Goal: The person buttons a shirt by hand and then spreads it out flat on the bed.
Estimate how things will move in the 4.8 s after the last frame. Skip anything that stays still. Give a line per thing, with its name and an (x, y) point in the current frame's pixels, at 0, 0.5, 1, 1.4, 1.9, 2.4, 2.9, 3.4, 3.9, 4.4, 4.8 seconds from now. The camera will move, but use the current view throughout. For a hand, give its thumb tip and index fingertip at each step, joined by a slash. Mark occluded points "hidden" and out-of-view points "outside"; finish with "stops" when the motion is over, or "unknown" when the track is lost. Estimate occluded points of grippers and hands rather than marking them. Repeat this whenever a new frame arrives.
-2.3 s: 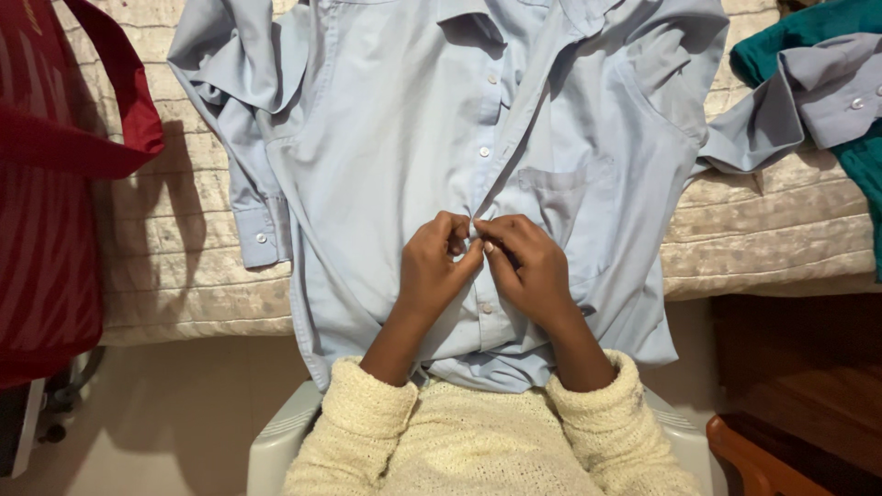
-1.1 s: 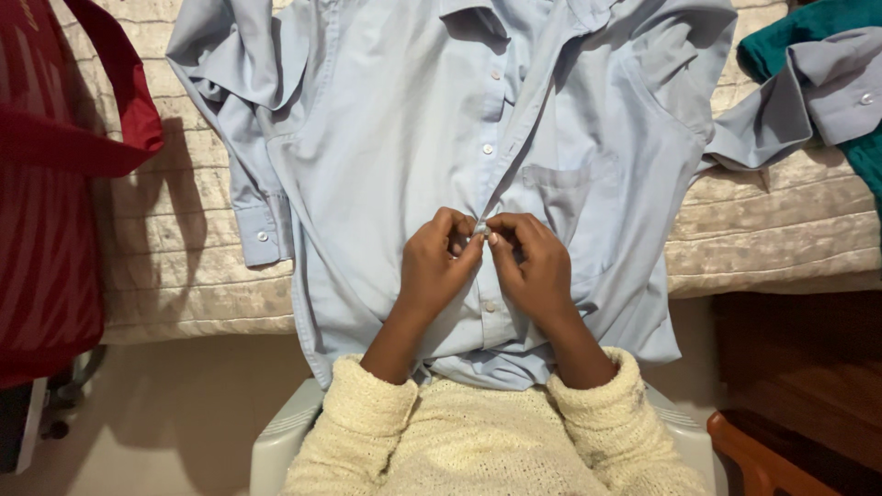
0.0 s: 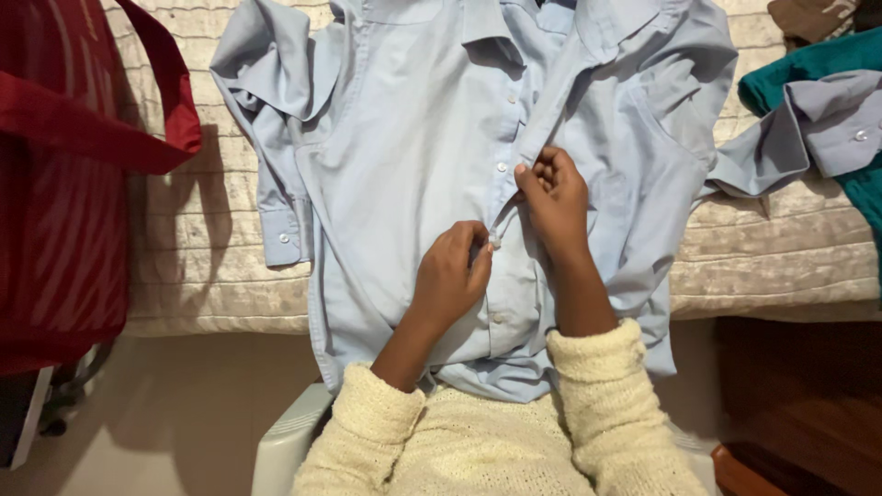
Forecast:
left hand: (489, 245)/(482, 232) (498, 164)/(489, 153) (491, 163)/(487, 157) (495, 165)/(492, 158) (493, 169)/(492, 158) (495, 171)/(486, 162) (494, 170)/(484, 162) (498, 170)/(490, 159) (498, 169)/(491, 156) (501, 159)/(498, 155) (504, 162)/(494, 162)
right hand: (519, 168)/(525, 156) (523, 164)/(526, 153) (513, 167)/(518, 159) (512, 169)/(517, 161) (514, 168)/(521, 165) (509, 173)/(515, 170) (510, 173)/(515, 171) (508, 175)/(514, 173) (507, 175)/(514, 168) (510, 175)/(511, 161) (499, 188)/(504, 161)

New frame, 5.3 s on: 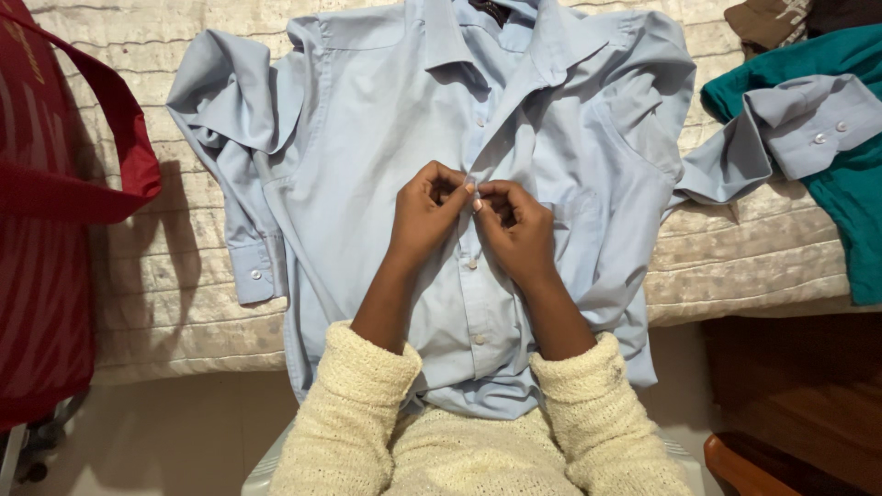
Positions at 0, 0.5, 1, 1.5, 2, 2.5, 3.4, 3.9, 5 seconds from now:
left hand: (473, 185)/(467, 187) (474, 189)/(466, 187) (477, 194)/(467, 187) (475, 196)/(459, 183) (472, 193)/(453, 180) stops

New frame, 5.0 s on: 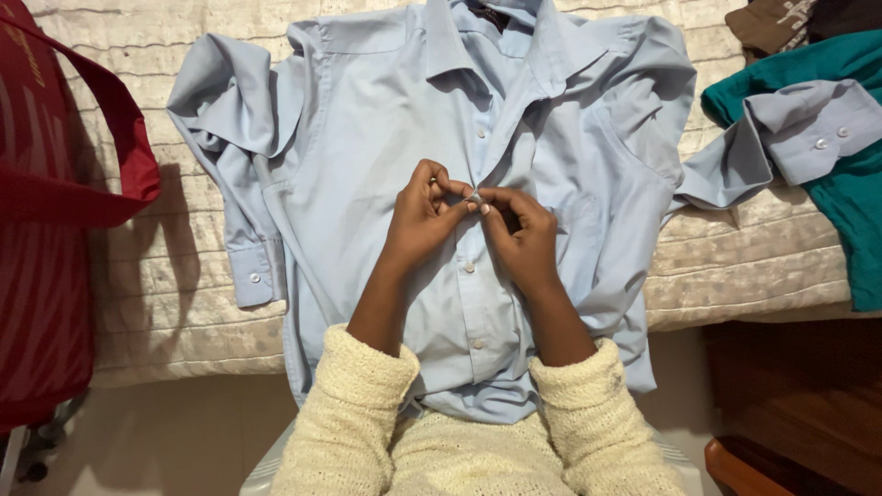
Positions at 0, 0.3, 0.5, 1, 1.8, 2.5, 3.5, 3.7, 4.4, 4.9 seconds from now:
left hand: (471, 204)/(449, 187) (477, 207)/(456, 190) (475, 201)/(454, 188) (474, 198)/(457, 186) (482, 147)/(476, 139) (471, 120)/(475, 117) (487, 124)/(487, 118) (493, 122)/(489, 113) stops
right hand: (487, 207)/(483, 192) (499, 208)/(490, 198) (490, 208)/(487, 196) (480, 214)/(480, 206) (503, 131)/(507, 126) (508, 128)/(508, 112) (499, 129)/(501, 118) (495, 131)/(501, 123) (498, 132)/(505, 120) (498, 128)/(499, 116)

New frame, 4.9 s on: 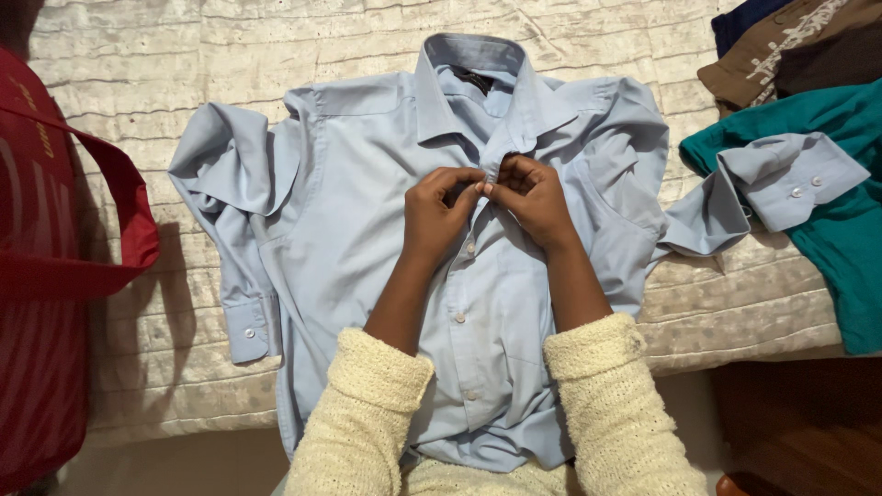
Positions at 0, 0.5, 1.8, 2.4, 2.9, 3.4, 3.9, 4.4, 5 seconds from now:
left hand: (479, 185)/(480, 174) (479, 187)/(479, 175) (473, 179)/(465, 182) (473, 179)/(460, 180) (471, 181)/(456, 181) (471, 182)/(455, 180) (469, 181)/(449, 183) (477, 185)/(456, 182) (479, 191)/(462, 179)

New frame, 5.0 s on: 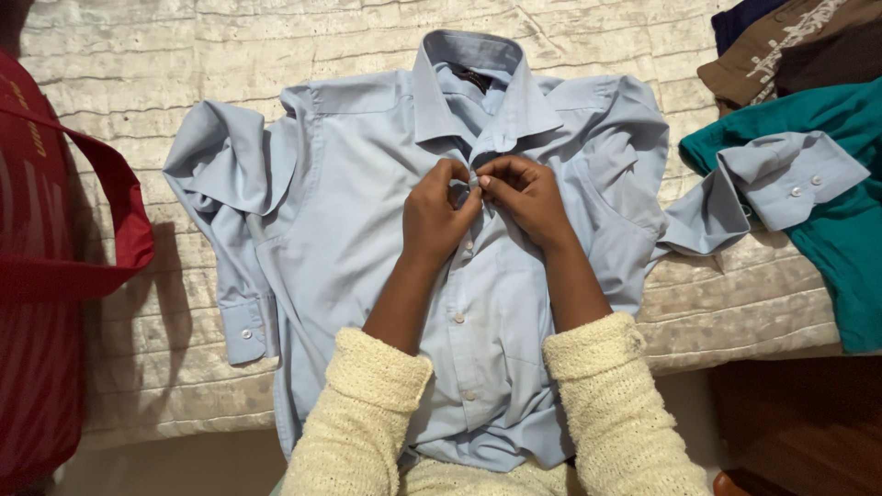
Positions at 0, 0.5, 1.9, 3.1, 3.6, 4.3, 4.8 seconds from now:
left hand: (478, 189)/(461, 178) (473, 187)/(461, 178) (475, 185)/(459, 177) (482, 200)/(466, 185) (458, 157)/(463, 116) (473, 165)/(464, 160) (491, 199)/(475, 164)
right hand: (485, 180)/(479, 173) (483, 182)/(478, 174) (482, 181)/(486, 175) (501, 156)/(500, 164) (492, 171)/(497, 163) (502, 156)/(509, 166) (492, 171)/(497, 177)

